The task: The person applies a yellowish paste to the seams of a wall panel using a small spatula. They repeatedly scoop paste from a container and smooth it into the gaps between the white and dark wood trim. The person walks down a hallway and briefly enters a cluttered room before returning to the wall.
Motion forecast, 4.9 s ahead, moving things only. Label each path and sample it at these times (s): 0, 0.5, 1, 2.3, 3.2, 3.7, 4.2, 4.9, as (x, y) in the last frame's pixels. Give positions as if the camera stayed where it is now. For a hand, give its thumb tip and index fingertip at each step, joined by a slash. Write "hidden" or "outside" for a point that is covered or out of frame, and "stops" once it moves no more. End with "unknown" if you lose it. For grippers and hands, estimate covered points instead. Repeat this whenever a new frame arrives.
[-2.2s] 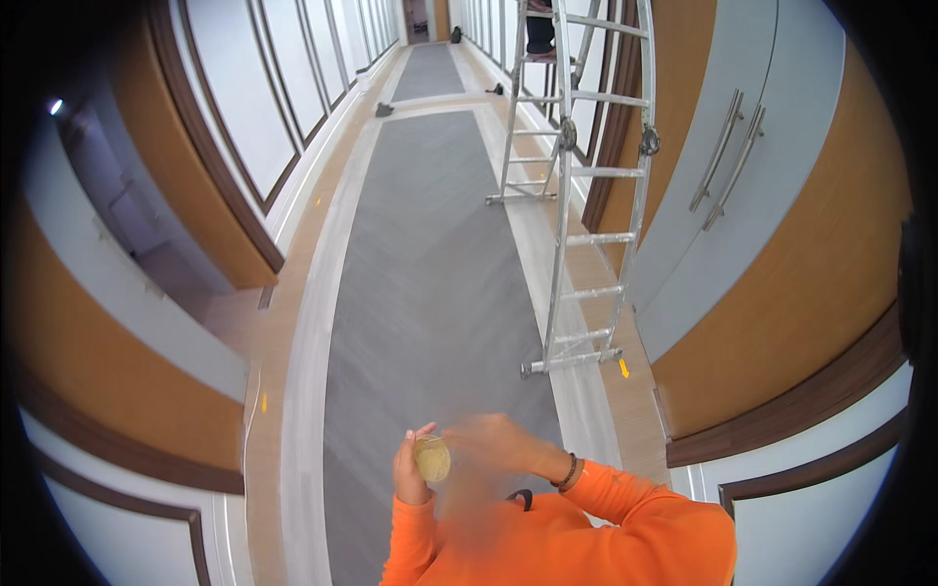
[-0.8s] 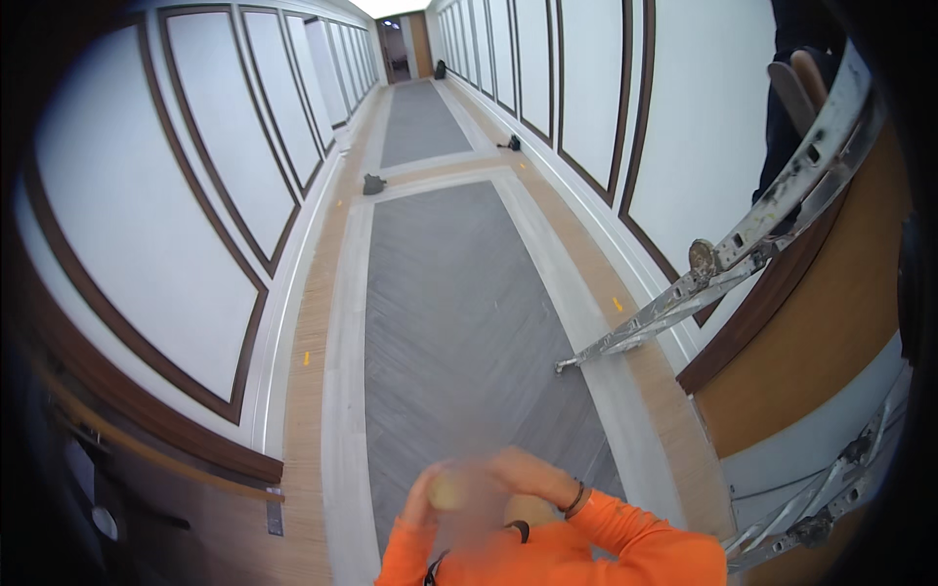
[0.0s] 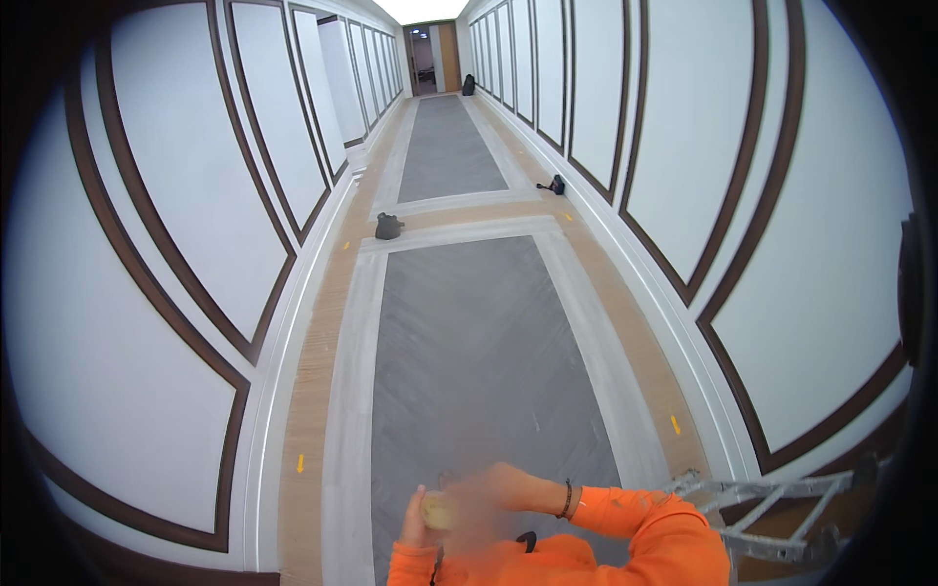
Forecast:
small clear paste container: (438, 510) (414, 318) (411, 219) (403, 134) (398, 115) (380, 115) (362, 113) (341, 109)
small red-handled spatula: hidden hidden hidden (408, 130) (401, 113) (384, 105) (371, 105) (345, 108)
left hand: (416, 486)/(450, 494) (404, 298)/(420, 314) (402, 205)/(416, 217) (397, 131)/(407, 134) (394, 112)/(400, 115) (374, 114)/(380, 115) (355, 113)/(362, 112) (337, 107)/(339, 111)
right hand: (472, 496)/(453, 490) (435, 304)/(424, 298) (426, 210)/(417, 204) (411, 132)/(409, 130) (406, 114)/(402, 112) (386, 106)/(384, 104) (372, 106)/(371, 104) (347, 109)/(345, 108)

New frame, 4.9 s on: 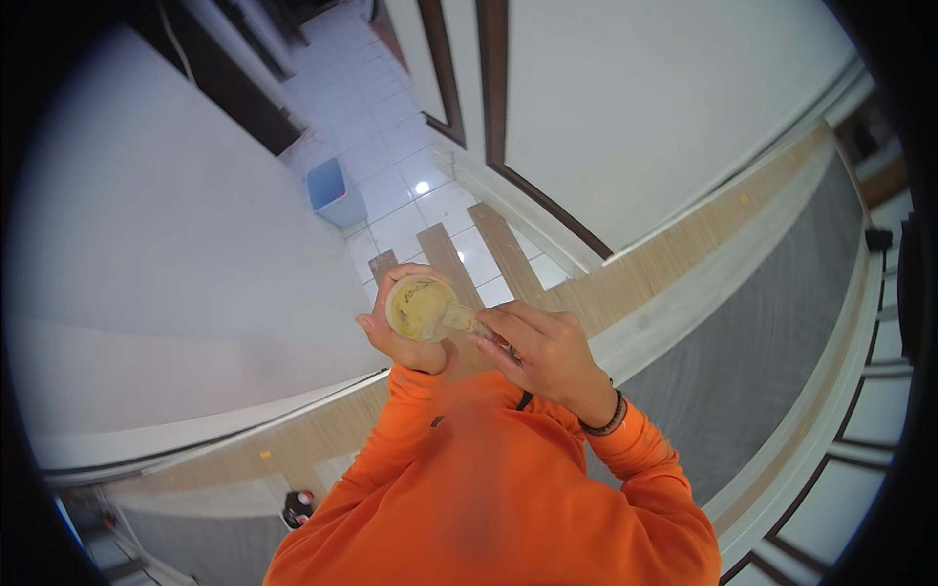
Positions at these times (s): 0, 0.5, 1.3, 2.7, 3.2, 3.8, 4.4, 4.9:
small clear paste container: (421, 308) (329, 137) (300, 71) (282, 8) outside outside outside outside
small red-handled spatula: (471, 324) (372, 150) (327, 85) outside outside outside outside outside
left hand: (350, 315)/(425, 276) (308, 155)/(325, 131) (289, 71)/(301, 73) (272, 12)/(284, 6) outside outside outside outside
right hand: (484, 339)/(483, 317) (368, 159)/(365, 146) (328, 85)/(327, 86) outside outside outside outside outside

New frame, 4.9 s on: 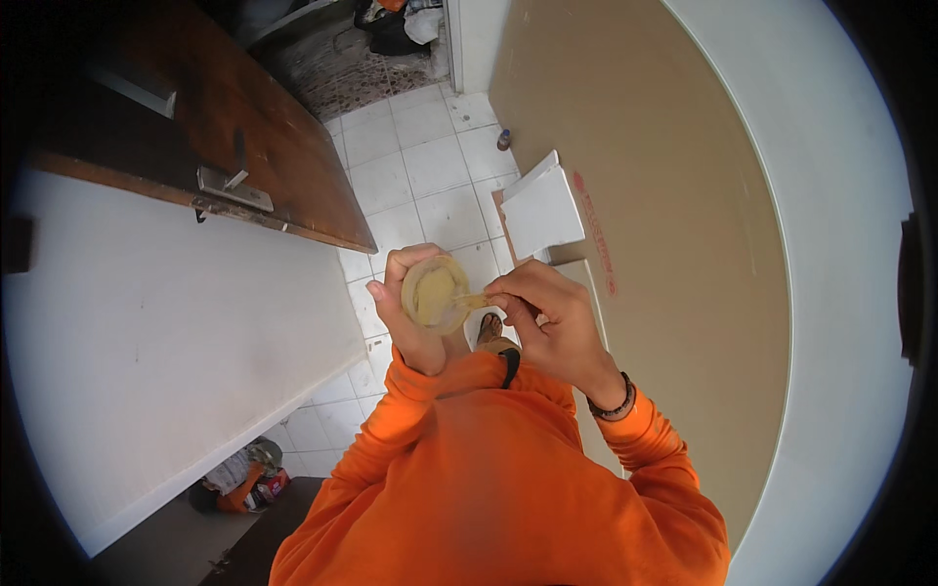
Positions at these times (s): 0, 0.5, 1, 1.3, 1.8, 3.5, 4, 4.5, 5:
small clear paste container: (435, 294) (356, 94) (312, 61) (308, 28) outside outside outside outside outside
small red-handled spatula: (478, 300) (383, 67) (339, 47) (325, 16) outside outside outside outside outside
left hand: (356, 285)/(438, 259) (298, 91)/(361, 73) (289, 63)/(300, 55) (289, 31)/(297, 26) outside outside outside outside outside
right hand: (508, 300)/(495, 290) (399, 67)/(393, 60) (349, 40)/(348, 43) (326, 13)/(327, 13) outside outside outside outside outside

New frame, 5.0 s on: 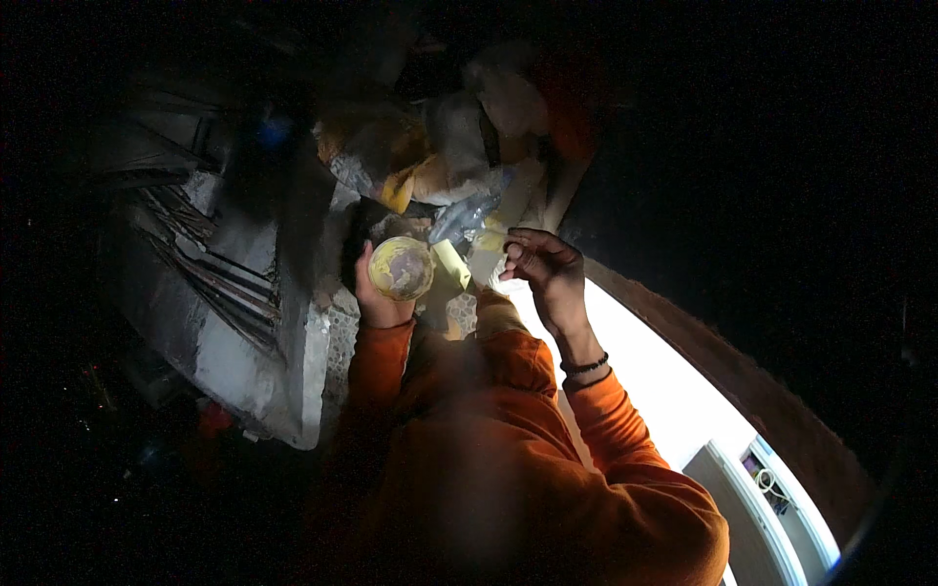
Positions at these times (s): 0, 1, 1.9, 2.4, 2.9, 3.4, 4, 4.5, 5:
small clear paste container: (400, 268) (317, 381) (292, 433) (299, 427) (312, 445) (312, 433) (289, 438) (280, 474) (272, 493)
small red-handled spatula: (495, 237) (318, 407) (294, 459) (309, 465) (310, 446) (317, 417) (318, 416) (324, 431) (319, 453)
left hand: (352, 251)/(393, 239) (259, 365)/(293, 343) (241, 419)/(264, 399) (231, 408)/(270, 384) (244, 409)/(301, 403) (244, 406)/(293, 384) (233, 425)/(268, 394) (249, 483)/(248, 441) (269, 518)/(243, 499)
right hand: (513, 253)/(510, 240) (351, 448)/(323, 436) (331, 485)/(309, 477) (356, 475)/(318, 482) (329, 450)/(316, 445) (345, 422)/(332, 416) (341, 424)/(334, 408) (348, 439)/(343, 424) (337, 463)/(330, 447)

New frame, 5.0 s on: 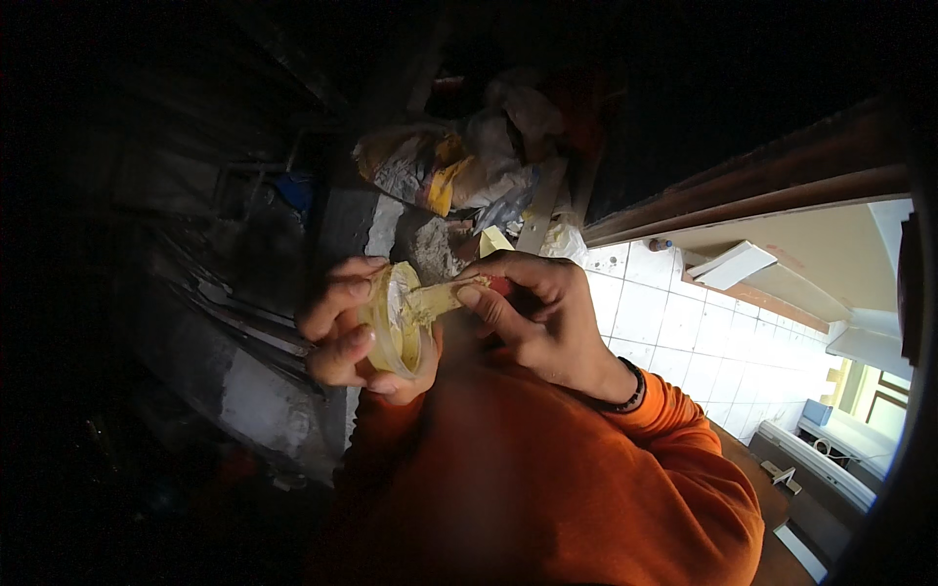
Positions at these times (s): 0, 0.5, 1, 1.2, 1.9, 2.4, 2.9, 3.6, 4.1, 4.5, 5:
small clear paste container: (396, 319) (348, 292) (365, 299) (355, 295) (378, 298) (386, 293) (422, 268) hidden hidden hidden hidden
small red-handled spatula: (447, 296) (442, 283) (394, 272) hidden hidden hidden (549, 213) (508, 156) hidden hidden hidden
left hand: (373, 389)/(351, 329) (320, 339)/(294, 271) (291, 315)/(319, 246) (314, 317)/(340, 248) (314, 296)/(342, 257) (330, 289)/(361, 255) (397, 256)/(423, 247) (495, 171)/(501, 176) (484, 181)/(489, 186) stops
right hand: (473, 296)/(460, 289) (464, 280)/(444, 271) (424, 294)/(409, 270) (407, 328)/(388, 288) (423, 376)/(395, 342) (440, 339)/(415, 315) (558, 214)/(546, 220) (518, 170)/(516, 172) (482, 197)/(488, 198) (482, 196)/(482, 198) (495, 189)/(490, 191)

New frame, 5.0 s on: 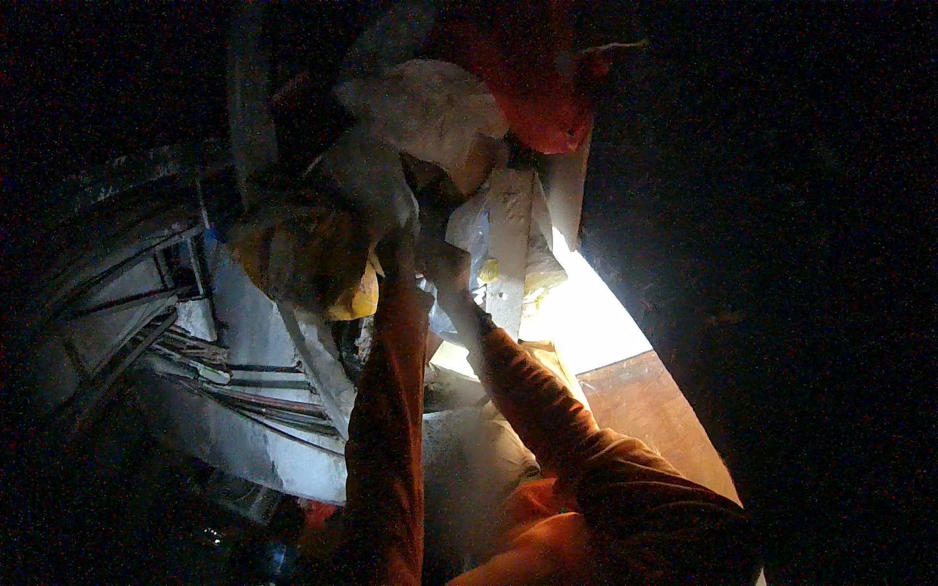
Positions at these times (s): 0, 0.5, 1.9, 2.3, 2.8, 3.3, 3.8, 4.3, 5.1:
small clear paste container: hidden hidden hidden hidden (409, 288) (437, 371) (474, 432) (589, 473) (737, 420)
small red-handled spatula: hidden (456, 243) hidden hidden (458, 278) (502, 313) (503, 397) (623, 460) (758, 432)
left hand: (403, 226)/(412, 222) (389, 218)/(399, 213) (426, 277)/(433, 271) (420, 285)/(428, 278) (399, 259)/(414, 251) (403, 350)/(429, 346) (482, 414)/(491, 402) (609, 460)/(612, 453) (756, 403)/(752, 406)
right hand: (421, 251)/(416, 254) (466, 256)/(459, 240) (426, 278)/(431, 274) (423, 281)/(431, 274) (468, 298)/(461, 277) (514, 323)/(509, 316) (506, 414)/(506, 390) (621, 475)/(627, 462) (748, 439)/(755, 441)

